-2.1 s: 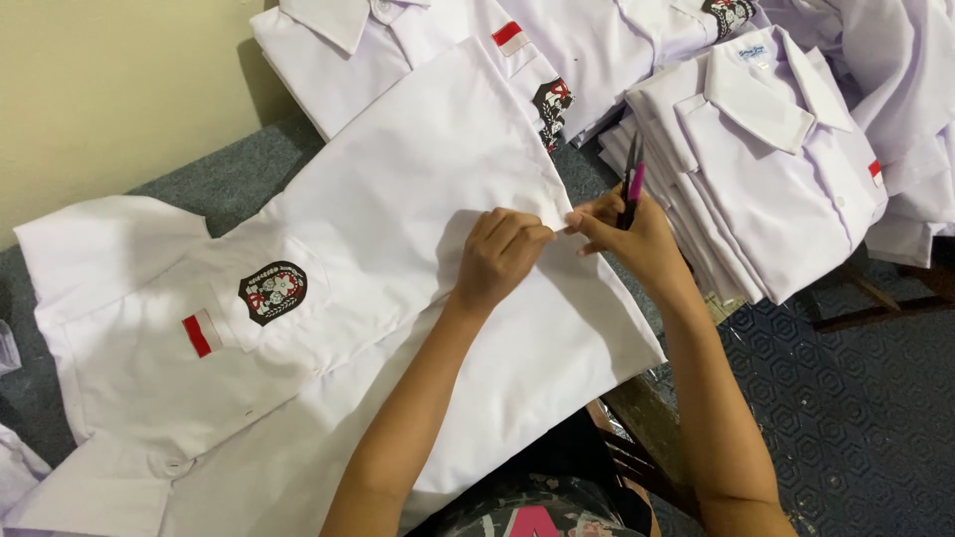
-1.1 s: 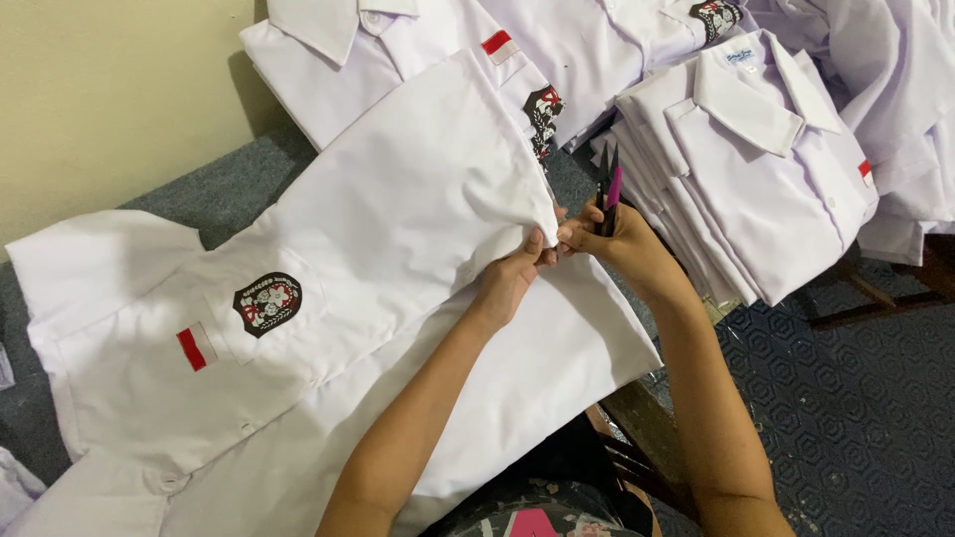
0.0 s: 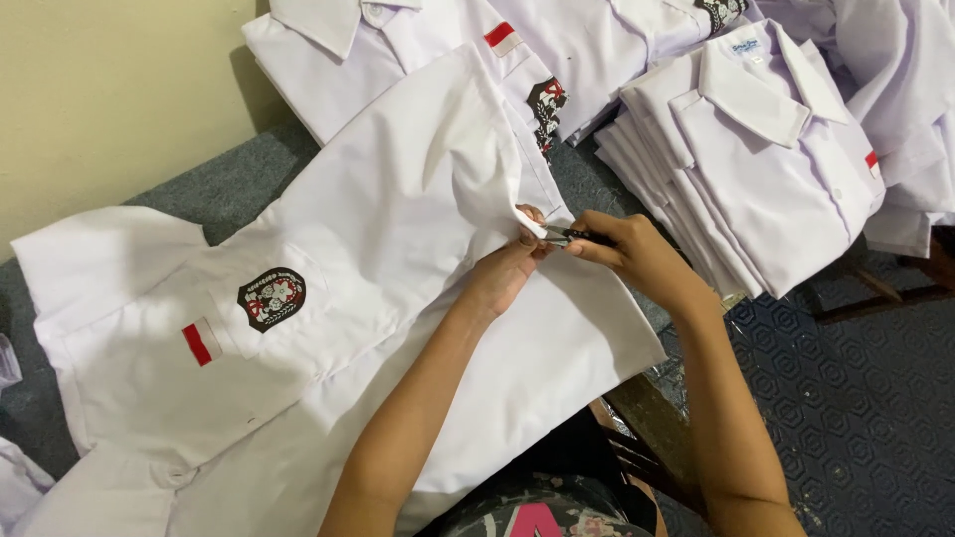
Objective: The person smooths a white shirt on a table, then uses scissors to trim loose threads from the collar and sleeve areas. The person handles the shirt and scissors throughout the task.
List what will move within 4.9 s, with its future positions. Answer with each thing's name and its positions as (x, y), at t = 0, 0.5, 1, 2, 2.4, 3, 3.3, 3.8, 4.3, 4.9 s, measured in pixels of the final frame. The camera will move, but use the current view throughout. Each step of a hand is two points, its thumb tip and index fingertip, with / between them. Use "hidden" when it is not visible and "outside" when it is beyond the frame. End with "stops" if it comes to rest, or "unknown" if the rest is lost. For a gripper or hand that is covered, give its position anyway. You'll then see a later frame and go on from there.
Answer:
black and pink thread snips: (576, 236) (565, 235) (571, 230) (564, 231) (564, 230) (564, 231) (564, 231) (562, 230) (562, 231) (580, 208)
right hand: (565, 246)/(577, 246) (556, 246)/(565, 233) (565, 241)/(574, 231) (562, 241)/(571, 235) (564, 241)/(572, 236) (561, 240)/(572, 235) (559, 238)/(570, 234) (558, 238)/(568, 236) (559, 236)/(569, 238) (534, 230)/(555, 220)

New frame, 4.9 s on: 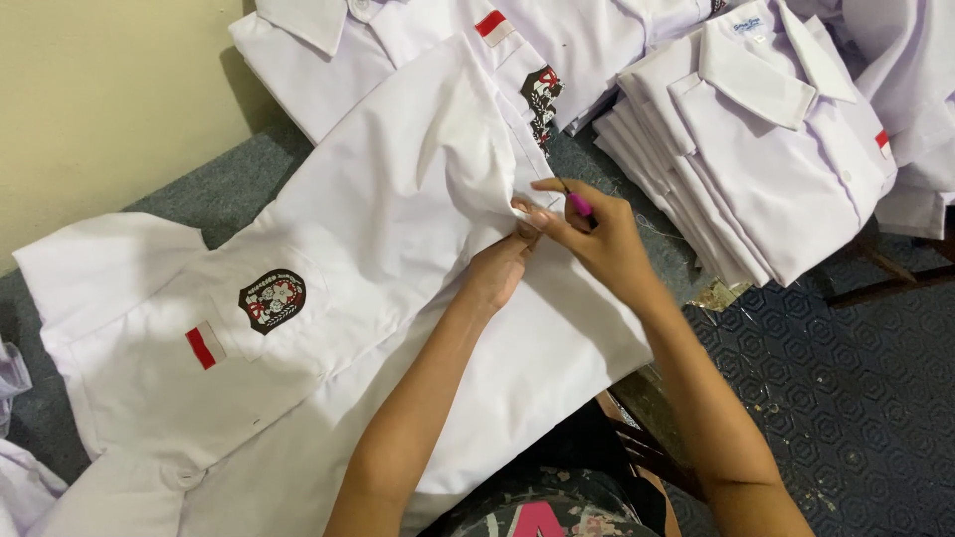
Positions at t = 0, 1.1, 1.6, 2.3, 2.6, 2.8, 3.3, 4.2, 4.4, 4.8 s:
white short-sleeved shirt with badge: (369, 336) (368, 337) (368, 342) (370, 322) (369, 320) (369, 317) (367, 313) (369, 314) (366, 314) (342, 353)
black and pink thread snips: (576, 201) (596, 191) (552, 137) (564, 136) (588, 118) (606, 110) (565, 132) (570, 123) (570, 122) (594, 121)
left hand: (532, 217)/(534, 213) (475, 203)/(492, 216) (495, 230)/(459, 153) (491, 142)/(504, 122) (490, 138)/(499, 122) (489, 137)/(500, 113) (386, 78)/(372, 48) (452, 103)/(439, 83) (474, 122)/(455, 81) (475, 187)/(492, 160)
right hand: (530, 225)/(551, 214) (583, 196)/(605, 198) (502, 134)/(540, 137) (518, 122)/(547, 146) (560, 98)/(574, 127) (554, 100)/(582, 112) (518, 129)/(564, 151) (513, 129)/(555, 146) (511, 128)/(555, 144) (560, 114)/(587, 143)

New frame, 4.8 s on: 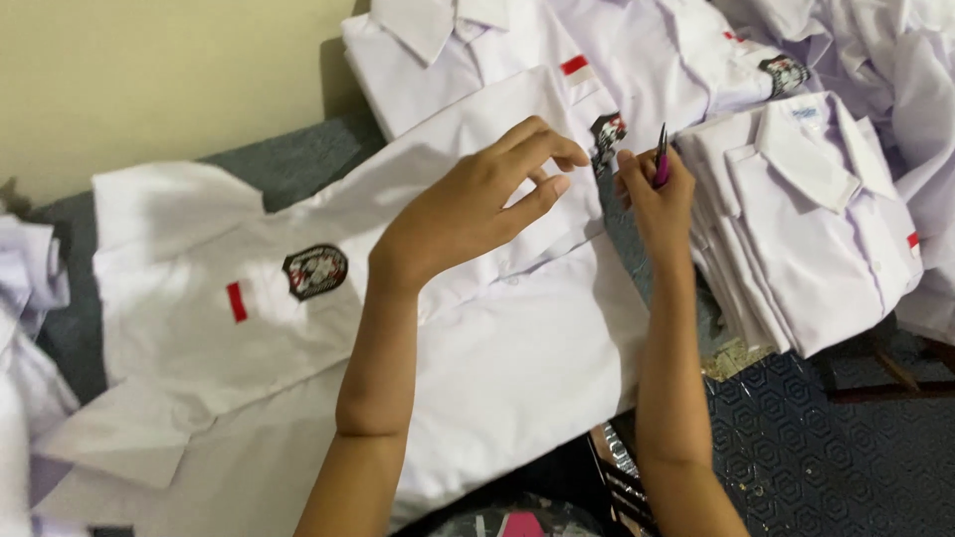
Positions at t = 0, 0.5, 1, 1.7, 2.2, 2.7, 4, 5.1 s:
white short-sleeved shirt with badge: (406, 313) (391, 337) stops
black and pink thread snips: (661, 160) (643, 267) (643, 271) stops
left hand: (562, 188)/(580, 168) (389, 362)/(382, 370) (366, 425)/(371, 379) (362, 415)/(367, 370) (343, 406)/(359, 379) (338, 404)/(346, 373) (357, 335)/(360, 332) (359, 352)/(320, 381)
right hand: (624, 150)/(644, 181) (618, 273)/(649, 277) (612, 263)/(655, 258) (611, 226)/(608, 221) (587, 234)/(600, 232) (587, 223)/(607, 223) (369, 345)/(371, 334) (662, 284)/(687, 297)

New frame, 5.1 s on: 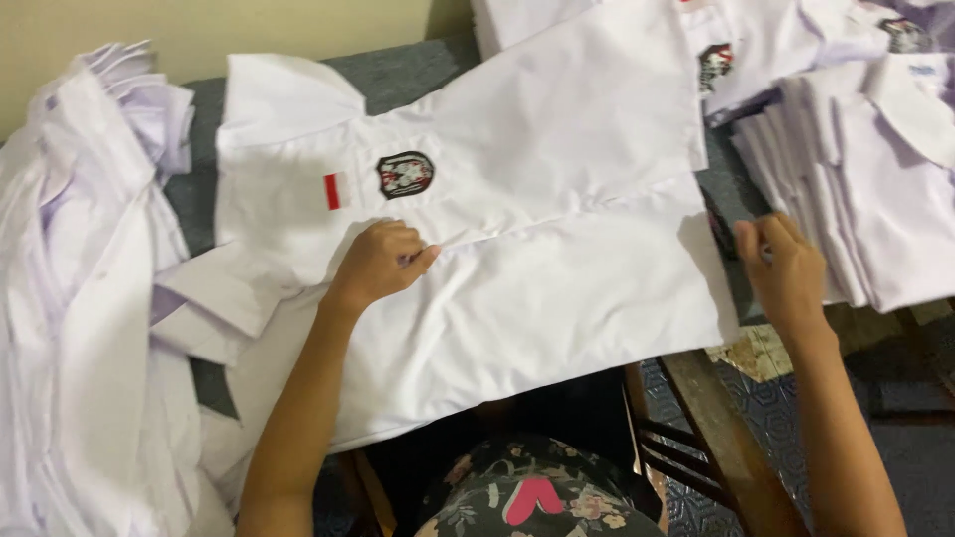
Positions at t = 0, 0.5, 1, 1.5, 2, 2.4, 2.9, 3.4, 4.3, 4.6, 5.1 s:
white short-sleeved shirt with badge: (466, 239) (472, 238) (475, 242) (470, 242) (481, 241) (478, 240) (491, 236) (484, 236) (470, 241) (475, 242) (488, 239)
left hand: (438, 248)/(401, 267) (492, 236)/(487, 228) (497, 246)/(486, 244) (598, 238)/(600, 225) (673, 176)/(650, 161) (622, 148)/(615, 147) (596, 128)/(593, 126) (586, 123)/(579, 118) (476, 182)/(486, 166) (252, 186)/(214, 170) (250, 191)/(235, 190)
right hand: (738, 229)/(762, 244) (680, 164)/(696, 158) (688, 182)/(698, 176) (669, 208)/(678, 178) (642, 237)/(654, 196) (639, 297)/(631, 288) (607, 325)/(598, 318) (677, 255)/(678, 240) (680, 145)/(689, 144) (691, 126)/(695, 139) (703, 125)/(710, 130)

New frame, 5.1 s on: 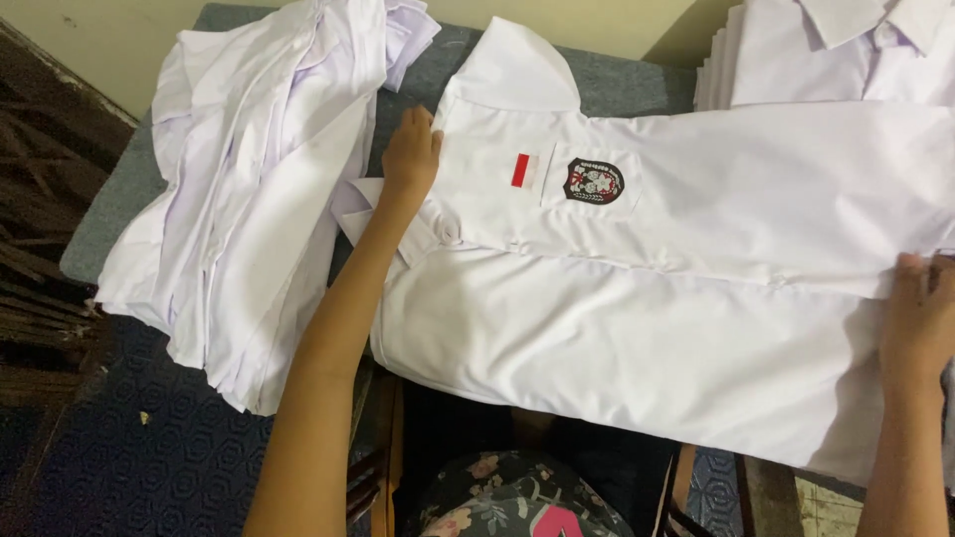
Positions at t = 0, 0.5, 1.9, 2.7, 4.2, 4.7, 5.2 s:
left hand: (439, 133)/(430, 127) (419, 247)/(398, 270) (451, 230)/(433, 219) (450, 225)/(428, 224) (447, 230)/(432, 228) (449, 228)/(430, 228) (452, 227)/(431, 215)
right hand: (912, 260)/(916, 268) (593, 252)/(592, 237) (470, 223)/(473, 222) (457, 233)/(464, 236) (467, 226)/(467, 230) stops

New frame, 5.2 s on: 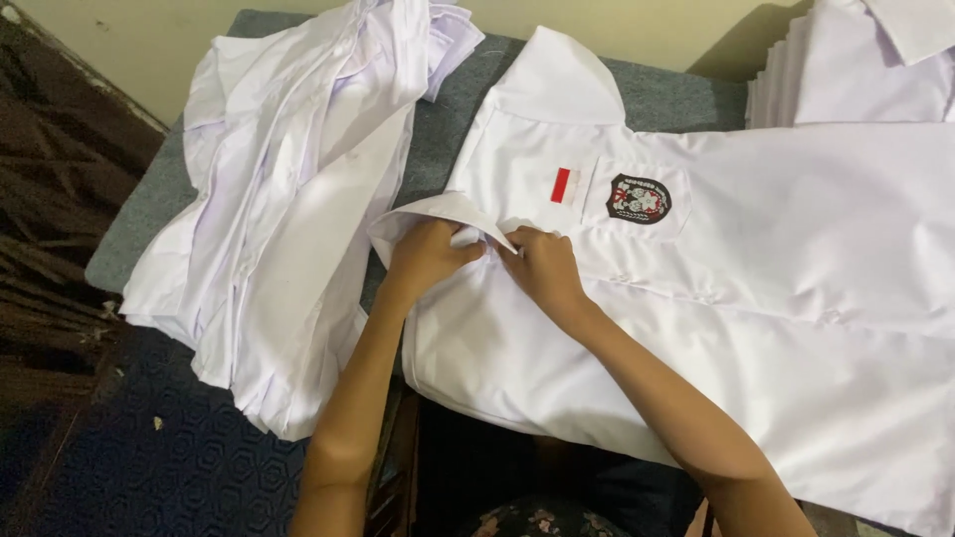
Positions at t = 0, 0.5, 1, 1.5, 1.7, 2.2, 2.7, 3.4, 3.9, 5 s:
left hand: (495, 248)/(469, 233) (491, 247)/(466, 236) (491, 242)/(466, 230) (493, 244)/(465, 229) (491, 234)/(455, 210) (479, 233)/(447, 205) (444, 219)/(427, 218) (431, 221)/(427, 216) (433, 216)/(433, 210) (431, 217)/(446, 222)

